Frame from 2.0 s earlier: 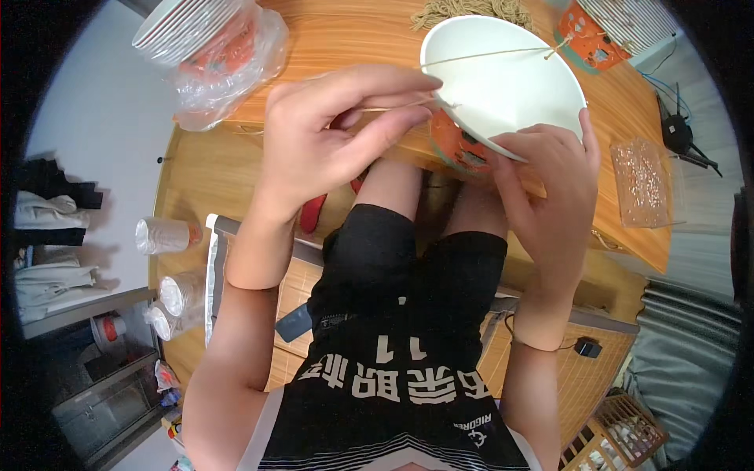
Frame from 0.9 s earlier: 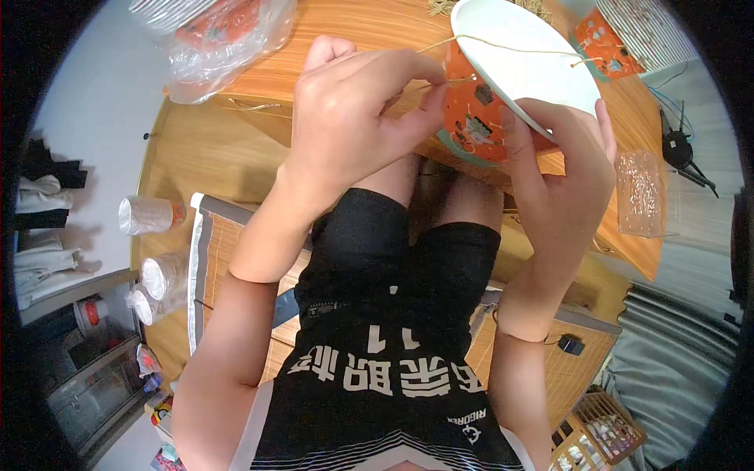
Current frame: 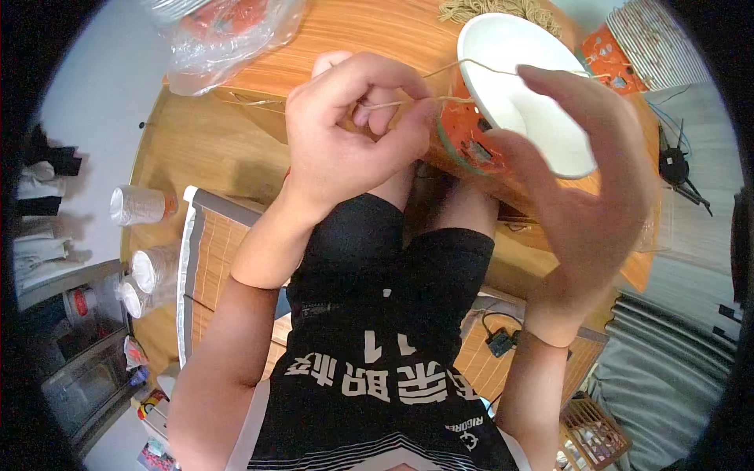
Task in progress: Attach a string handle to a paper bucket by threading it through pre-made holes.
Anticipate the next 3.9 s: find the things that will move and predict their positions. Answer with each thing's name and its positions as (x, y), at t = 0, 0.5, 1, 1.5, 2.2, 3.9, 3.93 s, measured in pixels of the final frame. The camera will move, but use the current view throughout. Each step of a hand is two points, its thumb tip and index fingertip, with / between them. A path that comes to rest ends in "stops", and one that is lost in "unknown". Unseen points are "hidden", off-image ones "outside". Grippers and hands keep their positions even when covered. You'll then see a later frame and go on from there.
tan twine string: (467, 60) (478, 67) (470, 68) (471, 57) (470, 56) (506, 54) (509, 55)
left hand: (432, 111)/(423, 97) (456, 125)/(451, 104) (437, 121)/(457, 107) (445, 125)/(446, 121) (459, 133)/(448, 132) (464, 112)/(458, 110) (465, 111)/(459, 110)
right hand: (525, 129)/(541, 85) (508, 115)/(523, 115) (547, 73)/(533, 112) (586, 90)/(556, 113) (555, 83)/(536, 106) (437, 177)/(434, 151) (438, 171)/(429, 141)

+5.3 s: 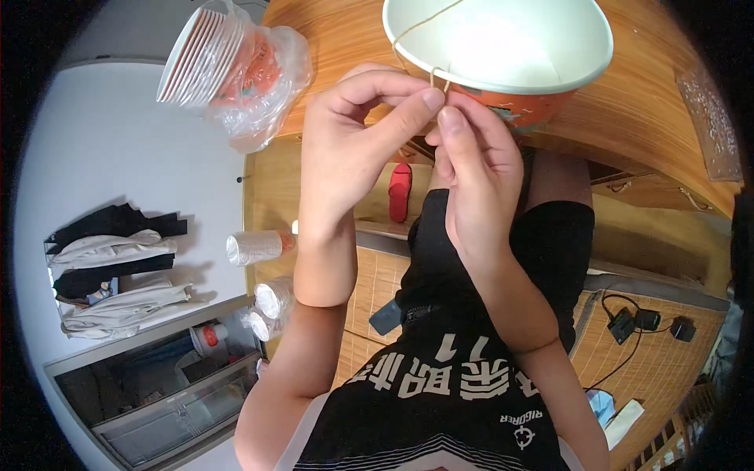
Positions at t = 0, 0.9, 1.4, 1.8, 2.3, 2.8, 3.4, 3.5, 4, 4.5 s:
tan twine string: (412, 28) (417, 39) (423, 31) (430, 22) (441, 26) (411, 38) (437, 36) (426, 37) (404, 41) (404, 46)
left hand: (430, 96)/(430, 85) (396, 111)/(399, 86) (366, 91)/(386, 86) (368, 88)/(377, 89) (395, 80)/(395, 72) (414, 122)/(411, 111) (427, 110)/(431, 106) (423, 110)/(425, 105) (391, 99)/(384, 86) (425, 110)/(420, 100)
right hand: (442, 114)/(434, 93) (433, 110)/(416, 102) (428, 123)/(415, 115) (481, 46)/(499, 34) (460, 77)/(455, 66) (458, 108)/(427, 92) (431, 168)/(437, 123) (440, 147)/(433, 115) (422, 124)/(409, 114) (406, 133)/(403, 115)

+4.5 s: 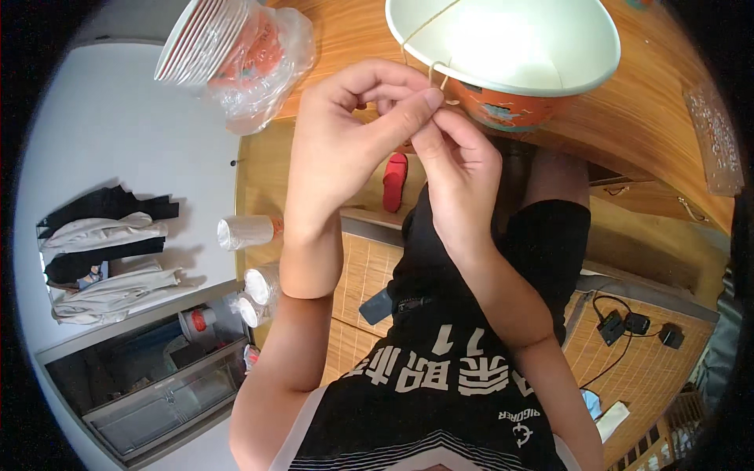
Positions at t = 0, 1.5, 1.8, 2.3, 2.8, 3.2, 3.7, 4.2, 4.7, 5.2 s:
tan twine string: (415, 33) (438, 32) (435, 31) (418, 28) (403, 34) (408, 31) (443, 80) (452, 83) (445, 63) (447, 38)
left hand: (432, 98)/(427, 88) (458, 110)/(455, 93) (456, 106)/(450, 91) (457, 84)/(447, 80) (465, 98)/(444, 64) (441, 90)/(423, 77) (412, 93)/(403, 69) (431, 105)/(415, 93) (429, 69)/(414, 46) outside
right hand: (410, 120)/(407, 103) (490, 99)/(477, 78) (494, 95)/(476, 80) (505, 75)/(501, 68) (495, 70)/(495, 63) (499, 86)/(492, 66) (469, 108)/(461, 77) (468, 81)/(474, 74) (478, 77)/(480, 74) (475, 80)/(474, 75)

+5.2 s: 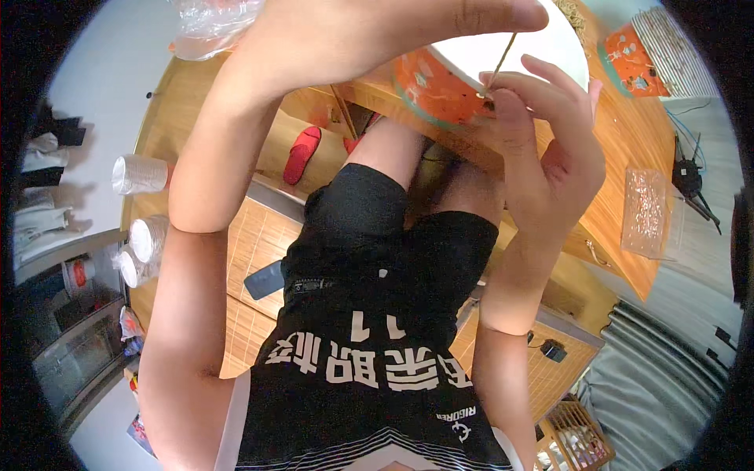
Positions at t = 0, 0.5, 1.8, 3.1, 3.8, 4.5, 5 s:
orange paper bucket: (488, 61) (488, 61) (488, 61) (635, 24) hidden hidden hidden
tan twine string: (504, 54) (495, 48) (482, 34) hidden hidden hidden hidden
left hand: (547, 33)/(542, 22) (539, 17)/(520, 16) (510, 0)/(487, 0) outside unknown
right hand: (489, 95)/(487, 90) (494, 95)/(486, 89) (507, 91)/(517, 85) (630, 142)/(654, 128) unknown

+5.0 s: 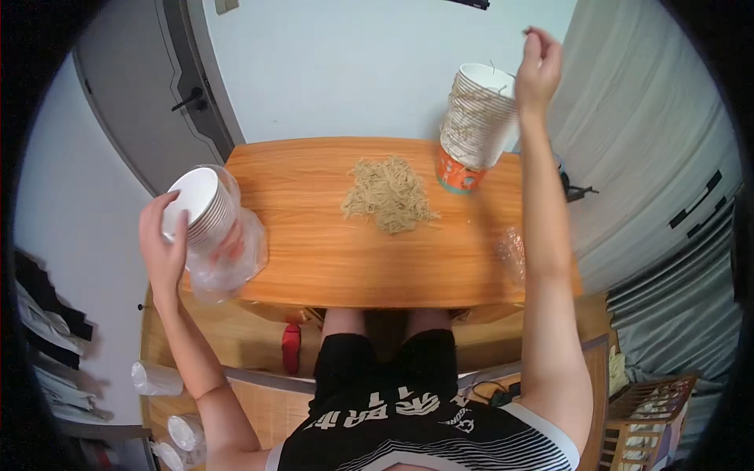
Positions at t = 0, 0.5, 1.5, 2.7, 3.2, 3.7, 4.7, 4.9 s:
orange paper bucket: (191, 200) (193, 198) (233, 215) (390, 291) (377, 295) (393, 306) (410, 290) (410, 288)
left hand: (180, 212)/(174, 195) (204, 217)/(203, 216) (156, 209)/(172, 198) (346, 235)/(369, 238) (361, 257)/(363, 249) (380, 260)/(369, 246) (415, 246)/(412, 238) (412, 245)/(413, 240)
right hand: (524, 36)/(522, 29) (194, 233)/(239, 164) (359, 202)/(347, 170) (395, 329)/(404, 271) (389, 327)/(400, 272) (405, 342)/(424, 279) (406, 329)/(444, 295) (404, 331)/(447, 292)

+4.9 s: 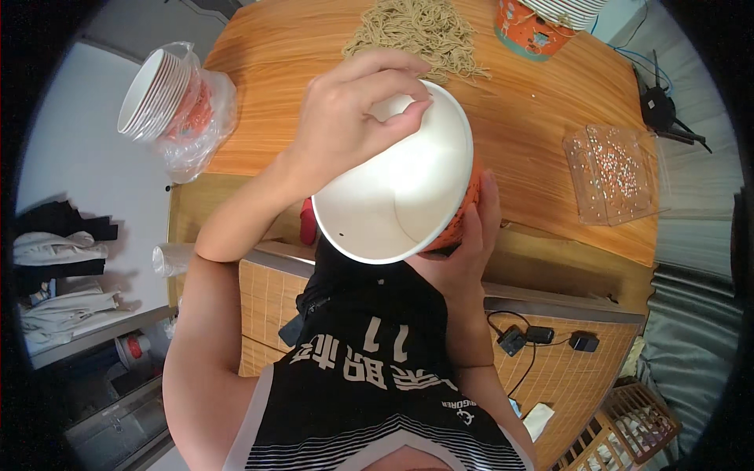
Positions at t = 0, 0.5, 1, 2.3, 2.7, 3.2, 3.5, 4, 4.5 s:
orange paper bucket: (401, 174) (403, 164) (407, 174) (406, 143) (421, 127) (237, 258) stops
tan twine string: hidden hidden hidden outside hidden (63, 263) (167, 280) (299, 227) (325, 222)
left hand: (417, 103)/(418, 94) (628, 124)/(621, 115) (636, 121)/(634, 118) outside unknown
right hand: (393, 237)/(465, 195) (394, 238)/(466, 173) (401, 236)/(466, 171) (385, 210)/(468, 154) (416, 201)/(502, 168) (172, 268)/(113, 236) (189, 264)/(165, 272) (293, 253)/(293, 241) (341, 224)/(347, 227)

